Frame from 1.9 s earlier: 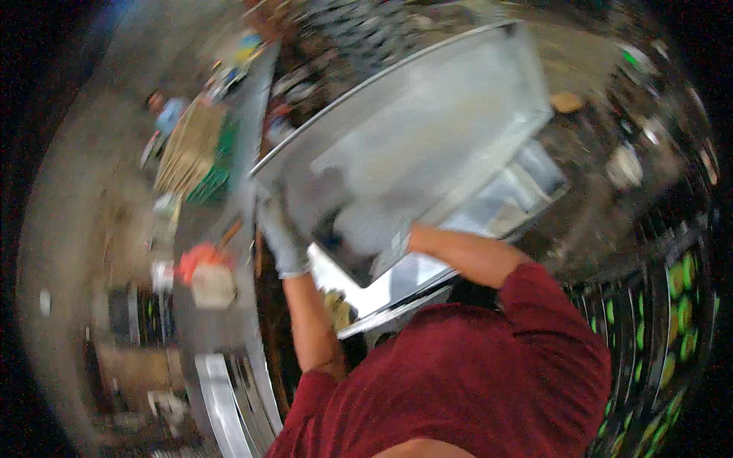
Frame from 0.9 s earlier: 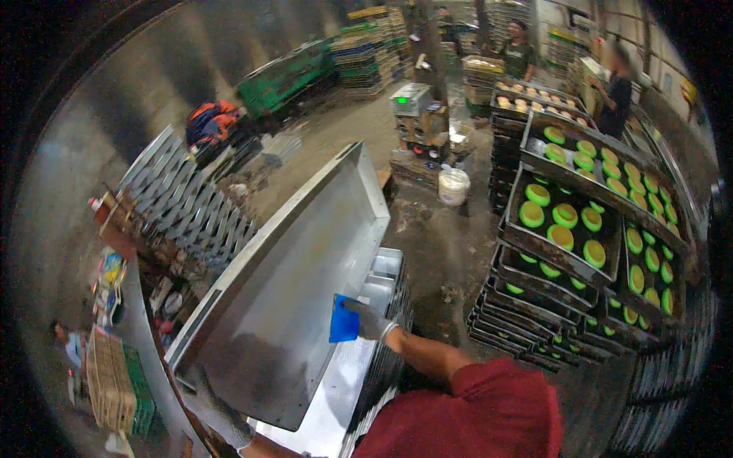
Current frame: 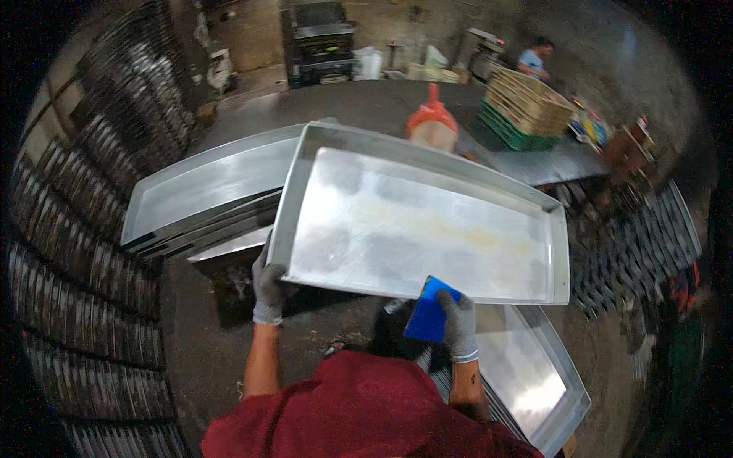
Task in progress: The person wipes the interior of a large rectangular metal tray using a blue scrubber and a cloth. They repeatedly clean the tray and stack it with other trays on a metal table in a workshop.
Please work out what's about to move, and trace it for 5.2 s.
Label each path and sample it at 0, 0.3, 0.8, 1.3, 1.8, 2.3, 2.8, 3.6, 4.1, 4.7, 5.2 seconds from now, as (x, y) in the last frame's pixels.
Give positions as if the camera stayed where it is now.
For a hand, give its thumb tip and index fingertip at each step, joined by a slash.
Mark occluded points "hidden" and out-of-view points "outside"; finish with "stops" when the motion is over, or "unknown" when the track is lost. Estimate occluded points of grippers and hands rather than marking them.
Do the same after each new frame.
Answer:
blue plastic scraper: (431, 310) (277, 277) (231, 211) (309, 252) (382, 293) (417, 316) (455, 330) (536, 424) (493, 368) (428, 287) (429, 256)
yellow-brown cloth: (451, 302) (451, 302) (451, 302) (451, 302) (451, 302) (451, 302) (451, 302) (444, 299) (459, 297) (369, 214) (402, 234)
rectangular metal tray with yellow stain: (421, 223) (238, 181) (235, 155) (241, 165) (249, 168) (359, 137) stops
left hand: (280, 270)/(277, 239) (161, 298)/(162, 294) (158, 231)/(151, 239) (151, 239)/(145, 232) (150, 222)/(141, 227) (365, 202)/(364, 192) (418, 185)/(427, 180) (438, 286)/(449, 263) (457, 290)/(459, 278) (344, 207)/(366, 208) (388, 222)/(402, 227)
right hand: (439, 292)/(435, 294) (273, 259)/(281, 265) (225, 194)/(234, 202) (307, 236)/(305, 239) (387, 278)/(385, 282) (430, 305)/(429, 308) (473, 329)/(470, 324) (529, 425)/(532, 430) (493, 364)/(489, 372) (432, 278)/(427, 279) (435, 259)/(435, 262)

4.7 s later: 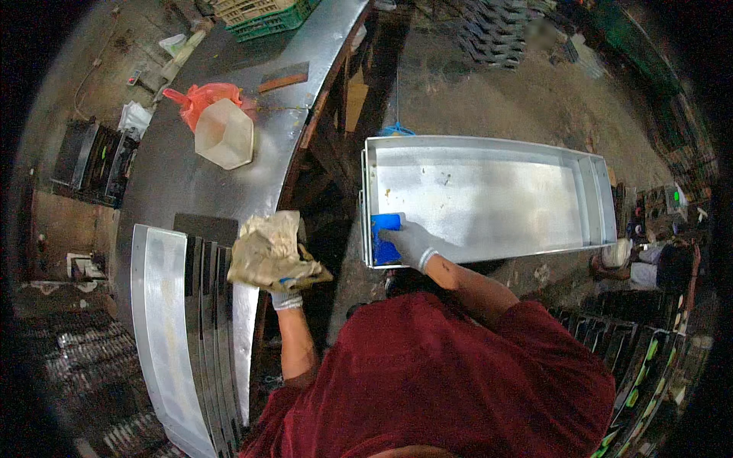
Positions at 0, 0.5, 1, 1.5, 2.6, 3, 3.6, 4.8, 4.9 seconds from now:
blue plastic scraper: (386, 238) (357, 221) (596, 238) (587, 192) (394, 165) (326, 206) (452, 185) (408, 154) (409, 154)
yellow-brown cloth: (275, 252) (316, 229) (391, 230) (407, 218) (363, 237) (314, 216) (295, 261) (306, 280) (307, 281)
left hand: (254, 266)/(268, 245) (295, 231)/(309, 214) (372, 216)/(364, 208) (393, 217)/(382, 201) (346, 233)/(351, 213) (308, 197)/(306, 189) (298, 204)/(298, 198) (310, 268)/(302, 257) (311, 269)/(302, 257)
right hand: (381, 229)/(379, 231) (365, 221)/(367, 217) (589, 235)/(592, 242) (584, 183)/(585, 186) (392, 157)/(388, 163) (325, 212)/(324, 206) (454, 183)/(452, 186) (414, 147)/(408, 147) (416, 146)/(409, 145)

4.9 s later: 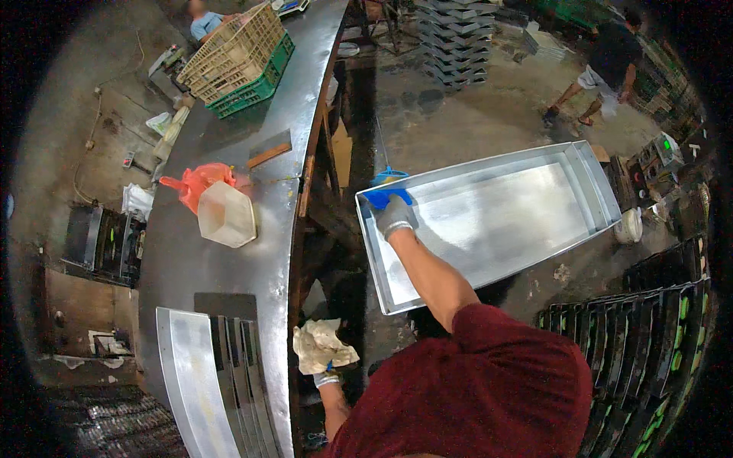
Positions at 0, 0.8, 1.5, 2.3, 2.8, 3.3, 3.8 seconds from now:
blue plastic scraper: (387, 199) (492, 218) (579, 211) (576, 209) (578, 214) (575, 212) (587, 212)
yellow-brown cloth: (323, 346) (382, 226) (454, 171) (412, 196) (425, 197) (462, 197) (476, 182)
left hand: (326, 333)/(314, 323) (357, 218)/(371, 211) (467, 171)/(452, 166) (416, 177)/(412, 177) (432, 173)/(428, 171) (445, 180)/(432, 177) (471, 162)/(463, 164)
right hand: (392, 190)/(385, 191) (498, 230)/(496, 226) (579, 214)/(580, 215) (577, 214)/(577, 215) (576, 215)/(577, 217) (576, 216)/(578, 218) (586, 215)/(587, 218)

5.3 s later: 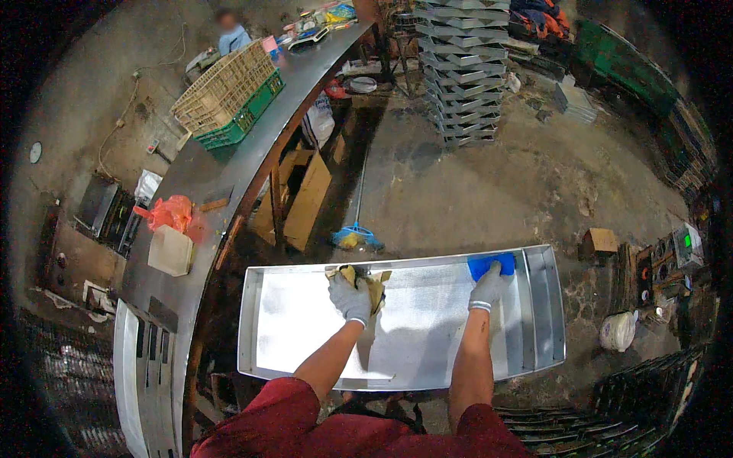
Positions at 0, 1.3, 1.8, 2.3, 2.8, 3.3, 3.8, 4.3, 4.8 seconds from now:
blue plastic scraper: (490, 266) (519, 345) (531, 340) (505, 335) (501, 270) (513, 274) (505, 350) (527, 355) (523, 351)
yellow-brown cloth: (359, 287) (529, 299) (526, 309) (451, 366) (406, 316) (407, 313) (527, 290) (508, 357) (299, 373)
left hand: (365, 277)/(343, 269) (511, 277)/(507, 266) (508, 293)/(504, 285) (442, 363)/(453, 357) (400, 325)/(407, 305) (403, 320)/(411, 300) (516, 278)/(514, 264) (513, 367)/(516, 358) (308, 374)/(312, 367)
right hand: (498, 261)/(508, 257) (529, 353)/(530, 354) (539, 349)/(539, 351) (520, 337)/(521, 336) (520, 270)/(517, 272) (536, 281)/(534, 278) (509, 351)/(511, 355) (544, 365)/(544, 358) (526, 336)/(534, 335)

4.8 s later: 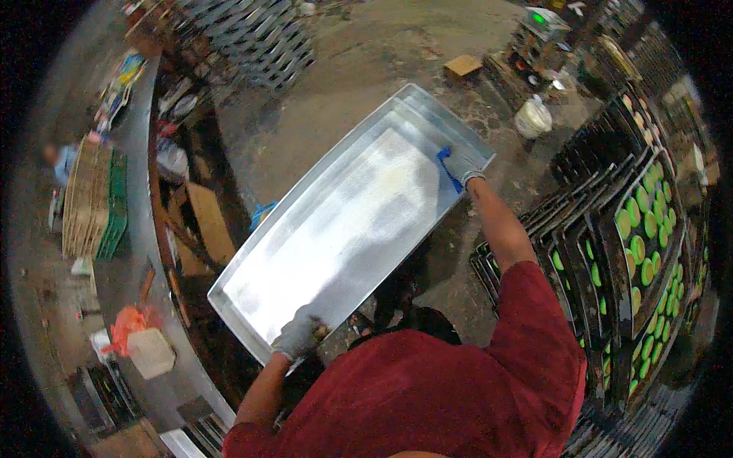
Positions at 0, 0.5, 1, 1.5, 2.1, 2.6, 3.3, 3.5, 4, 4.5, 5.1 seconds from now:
blue plastic scraper: (449, 168) (300, 360) (278, 346) (178, 269) (133, 289) (214, 331) (328, 190) (258, 269) (218, 345) (400, 169) (320, 237)
yellow-brown cloth: (309, 335) (282, 267) (285, 309) stops
rectangular metal tray: (341, 229) (341, 229) (347, 215) (287, 205) (255, 198) (255, 199) (250, 202) (243, 212) (267, 203) (243, 224) (236, 235)
left hand: (321, 336)/(319, 329) (285, 255)/(281, 240) (245, 316)/(246, 314) (176, 326)/(163, 312) (146, 322)/(146, 311) (144, 318)/(135, 309) (146, 344)/(127, 333) (155, 327)/(127, 313) (159, 351)/(129, 340) (115, 369)/(105, 352) (112, 372)/(101, 359)
right hand: (439, 156)/(445, 152) (276, 328)/(277, 322) (273, 341)/(271, 333) (176, 262)/(184, 245) (136, 298)/(143, 285) (235, 331)/(236, 325) (321, 180)/(324, 178) (268, 236)/(273, 229) (209, 342)/(200, 332) (384, 161)/(390, 159) (305, 231)/(310, 228)

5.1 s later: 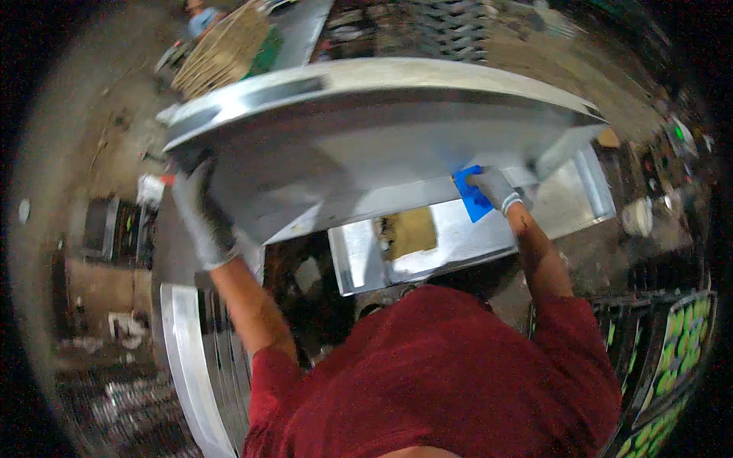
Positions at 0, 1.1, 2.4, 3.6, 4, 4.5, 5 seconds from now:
blue plastic scraper: (473, 192) (410, 266) (233, 420) (383, 306) (336, 299) (342, 277) (540, 193)
yellow-brown cloth: (408, 232) (408, 232) (408, 232) (408, 232) (408, 232) (408, 232) (418, 220)
rectangular metal tray: (384, 149) (401, 196) (209, 413) (222, 375) (180, 334) (185, 334) hidden
left hand: (208, 160)/(199, 145) (275, 156)/(250, 125) outside (173, 373)/(169, 376) (212, 302)/(206, 302) (257, 292)/(252, 274) (404, 226)/(390, 206)
right hand: (467, 179)/(468, 181) (409, 253)/(408, 249) (221, 421)/(230, 415) (369, 297)/(374, 290) (333, 299)/(345, 291) (345, 273)/(343, 265) (543, 189)/(543, 190)

